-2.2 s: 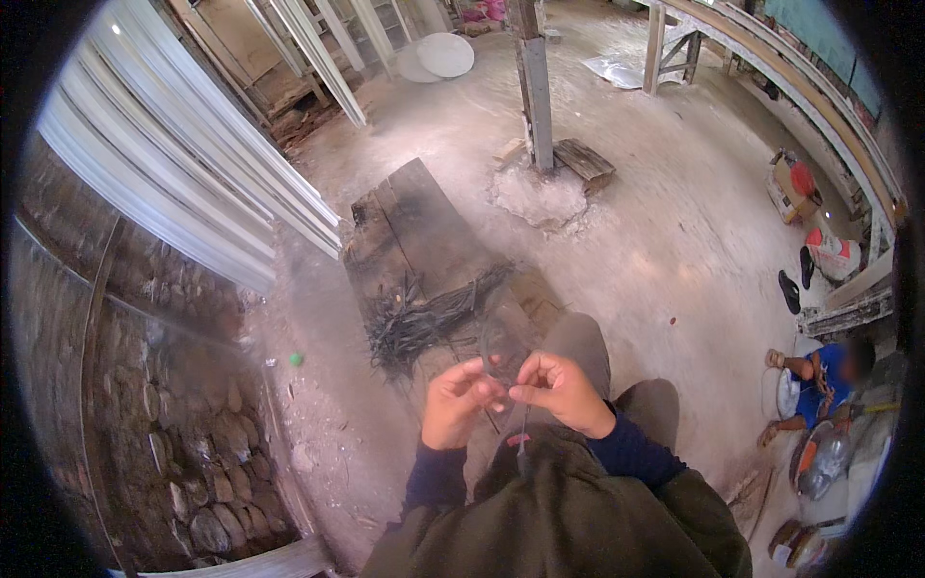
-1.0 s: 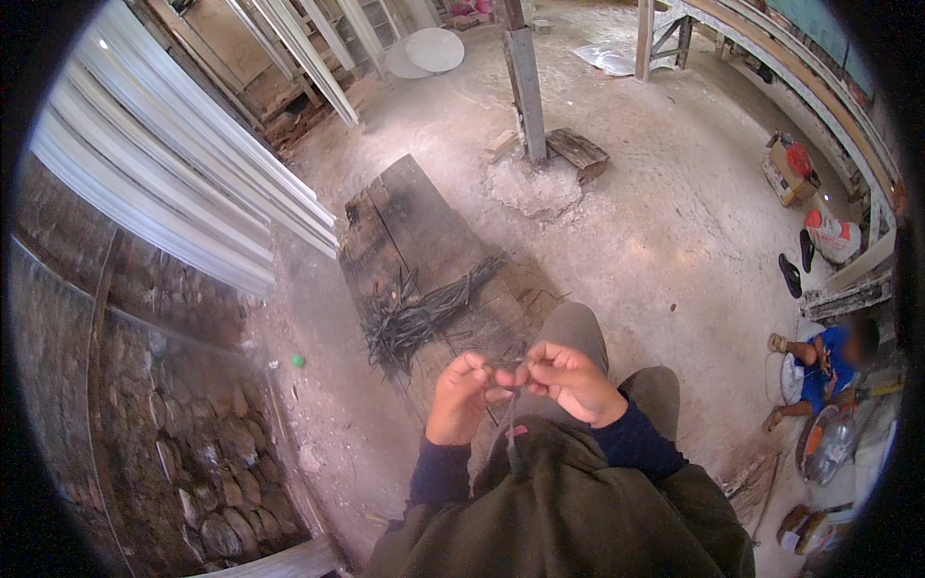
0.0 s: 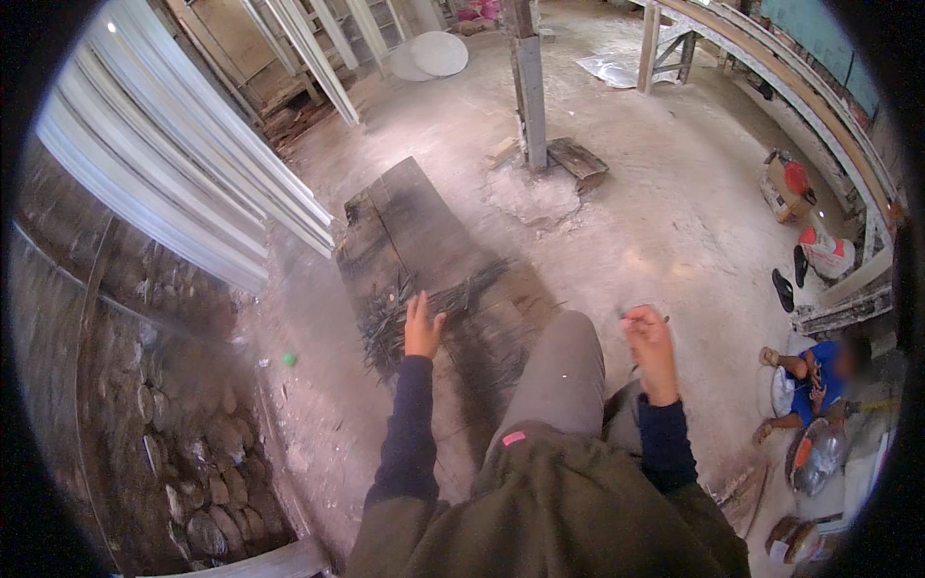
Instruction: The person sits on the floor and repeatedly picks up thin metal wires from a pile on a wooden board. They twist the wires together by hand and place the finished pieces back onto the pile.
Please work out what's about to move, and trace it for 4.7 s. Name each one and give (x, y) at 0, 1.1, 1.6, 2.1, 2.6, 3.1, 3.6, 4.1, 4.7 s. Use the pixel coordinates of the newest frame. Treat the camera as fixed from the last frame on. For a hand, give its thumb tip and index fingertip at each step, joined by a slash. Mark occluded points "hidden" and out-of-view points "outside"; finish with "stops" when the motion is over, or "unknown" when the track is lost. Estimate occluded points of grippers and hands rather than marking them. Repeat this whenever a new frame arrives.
thin dark wire strip: (630, 321) (611, 347) (629, 305) (534, 365) (532, 366) (522, 374) (515, 397) (533, 393) (537, 392)
left hand: (440, 316)/(423, 292) (448, 367)/(457, 359) (498, 377)/(497, 370) (530, 378)/(528, 370) (532, 381)/(532, 372) (521, 380)/(517, 378) (504, 382)/(501, 379) (525, 391)/(516, 392) (539, 407)/(524, 386)
right hand: (625, 325)/(627, 320) (686, 342)/(675, 347) (632, 333)/(629, 323) (543, 373)/(546, 369) (541, 375)/(543, 369) (532, 396)/(536, 394) (534, 409)/(524, 402) (548, 390)/(546, 383) (547, 386)/(545, 379)

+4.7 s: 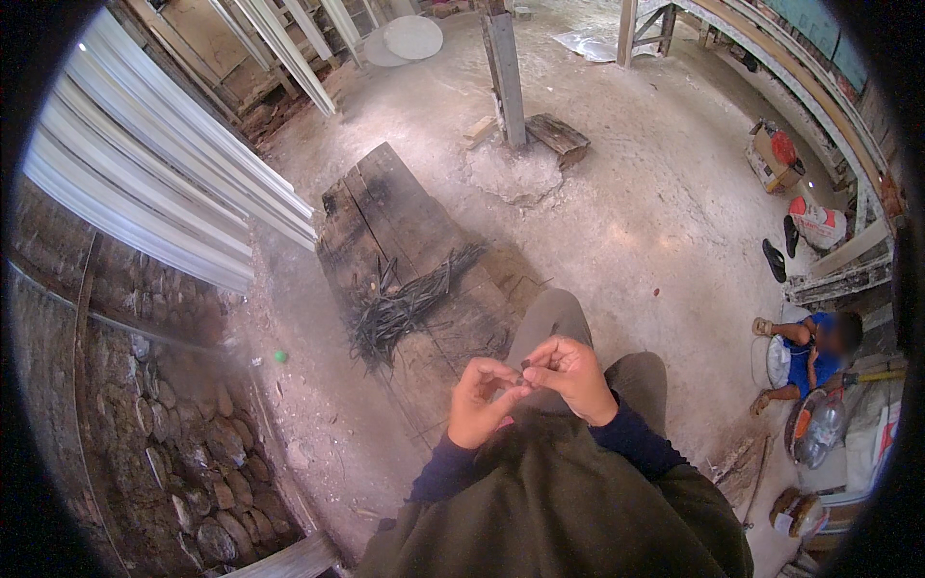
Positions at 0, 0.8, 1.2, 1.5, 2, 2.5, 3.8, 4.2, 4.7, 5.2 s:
thin dark wire strip: (520, 376) (511, 371) (523, 374) (518, 376) (491, 374) (513, 374) (496, 366) (516, 372) (492, 365) (543, 377)
left hand: (523, 392)/(506, 371) (507, 375)/(490, 352) (518, 376)/(518, 364) (515, 380)/(513, 373) (472, 363)/(469, 355) (499, 399)/(502, 376) (454, 351)/(451, 350) (496, 367)/(498, 363) (457, 361)/(447, 359) (530, 418)/(526, 413)
right hand: (530, 369)/(528, 362) (519, 376)/(519, 370) (534, 372)/(526, 372) (523, 382)/(533, 379) (508, 401)/(518, 387) (523, 360)/(517, 358) (536, 379)/(528, 372) (534, 373)/(539, 367) (543, 387)/(538, 376) (539, 340)/(543, 337)

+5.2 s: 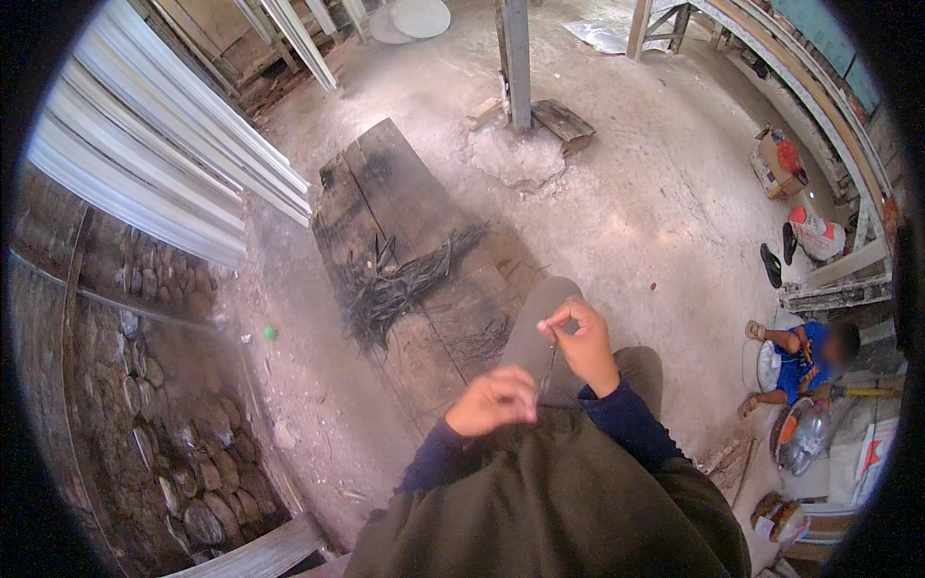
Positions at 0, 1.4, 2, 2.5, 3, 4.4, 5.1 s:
thin dark wire strip: (548, 368) (481, 371) (545, 351) (550, 348) (491, 366) (558, 358) (541, 349)
left hand: (533, 410)/(529, 406) (460, 345)/(452, 346) (522, 386)/(521, 386) (522, 400)/(527, 401) (470, 343)/(468, 344) (560, 388)/(568, 390) (507, 386)/(507, 380)
right hand: (545, 330)/(550, 327) (540, 415)/(528, 406) (580, 317)/(574, 310) (556, 314)/(556, 309) (530, 418)/(520, 408) (555, 333)/(562, 331) (558, 323)/(559, 316)

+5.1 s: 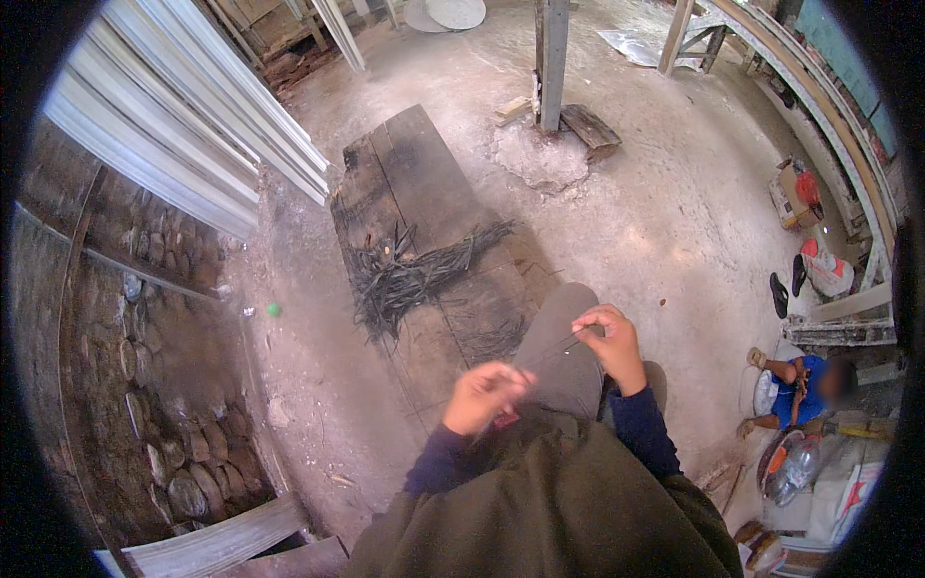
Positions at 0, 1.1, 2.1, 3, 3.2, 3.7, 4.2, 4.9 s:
thin dark wire strip: (558, 354) (499, 327) hidden hidden hidden hidden hidden hidden
thin dark wire strip: hidden (425, 296) (480, 355) (530, 343) (531, 347) (528, 347) (521, 350) (513, 363)
left hand: (522, 388)/(522, 383) (426, 298)/(417, 298) (440, 356)/(445, 345) (502, 347)/(505, 345) (520, 349)/(521, 349) (524, 361)/(526, 362) (517, 360)/(515, 353) (501, 351)/(502, 351)
right hand: (576, 330)/(578, 323) (507, 337)/(505, 331) (511, 372)/(517, 373) (575, 335)/(568, 328) (546, 343)/(540, 342) (530, 360)/(535, 356) (530, 368)/(528, 360) (527, 375)/(521, 372)

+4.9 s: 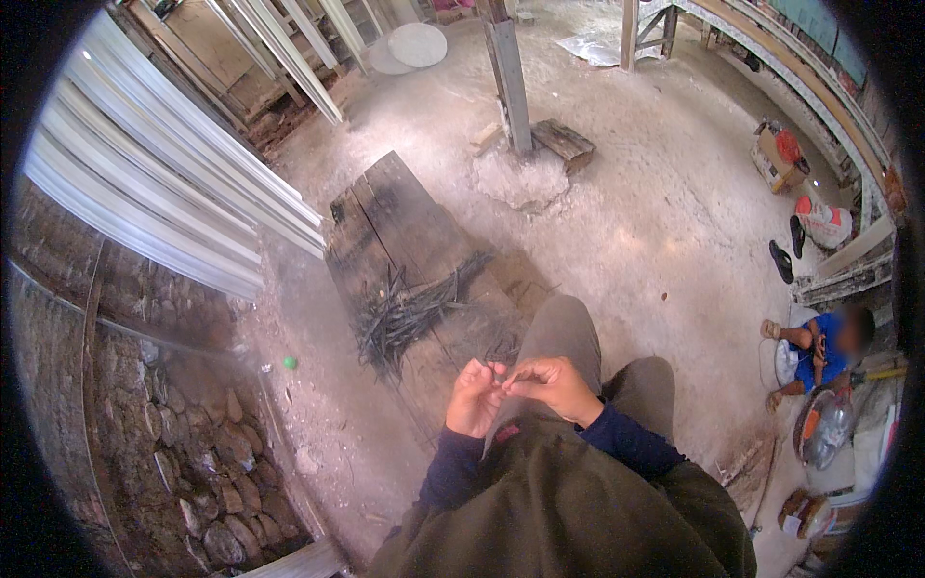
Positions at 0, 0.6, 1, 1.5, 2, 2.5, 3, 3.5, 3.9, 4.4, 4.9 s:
thin dark wire strip: (500, 379) (517, 378) (519, 368) (519, 367) (516, 378) (521, 377) (529, 373) (536, 369) (545, 376) (521, 376) (516, 376)
left hand: (487, 369)/(487, 369) (511, 376)/(510, 376) (519, 382)/(516, 375) (522, 391)/(506, 364) (518, 387)/(489, 354) (519, 380)/(490, 355) (523, 371)/(517, 366) (542, 380)/(538, 364) (545, 385)/(544, 372) (507, 371)/(508, 369) (506, 375)/(508, 364)
right hand: (515, 387)/(509, 386) (538, 380)/(524, 376) (533, 372)/(527, 364) (529, 373)/(526, 366) (526, 379)/(521, 372) (528, 380)/(528, 375) (541, 368)/(531, 366) (546, 375)/(545, 373) (556, 381)/(557, 383) (538, 395)/(532, 372) (529, 391)/(533, 364)

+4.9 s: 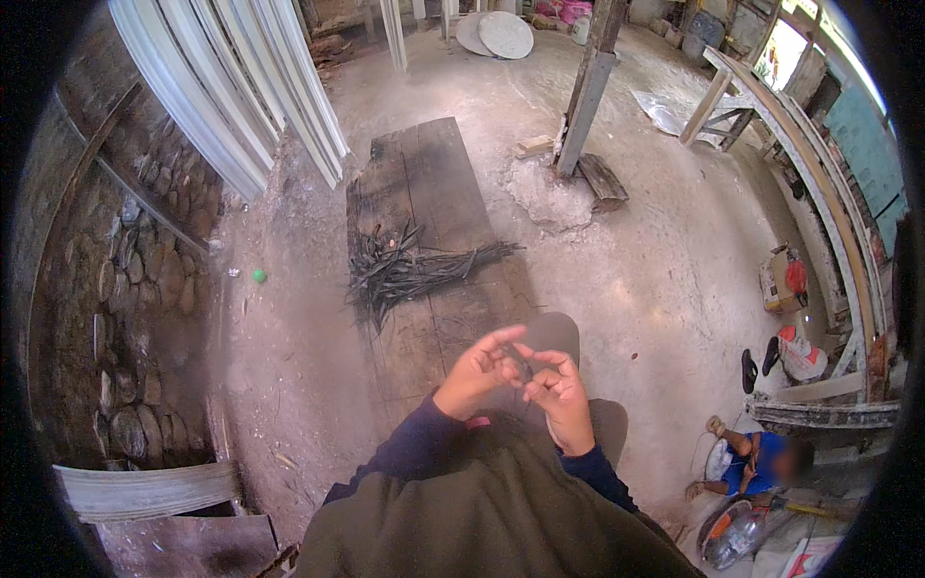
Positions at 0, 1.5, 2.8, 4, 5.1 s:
left hand: (519, 362)/(522, 353) (494, 363)/(494, 354) (484, 352)/(472, 352) (504, 379)/(491, 376) (501, 386)/(494, 384)
right hand: (527, 386)/(539, 362) (568, 381)/(567, 360) (557, 374)/(560, 375) (561, 365)/(568, 361) (559, 359)/(563, 356)

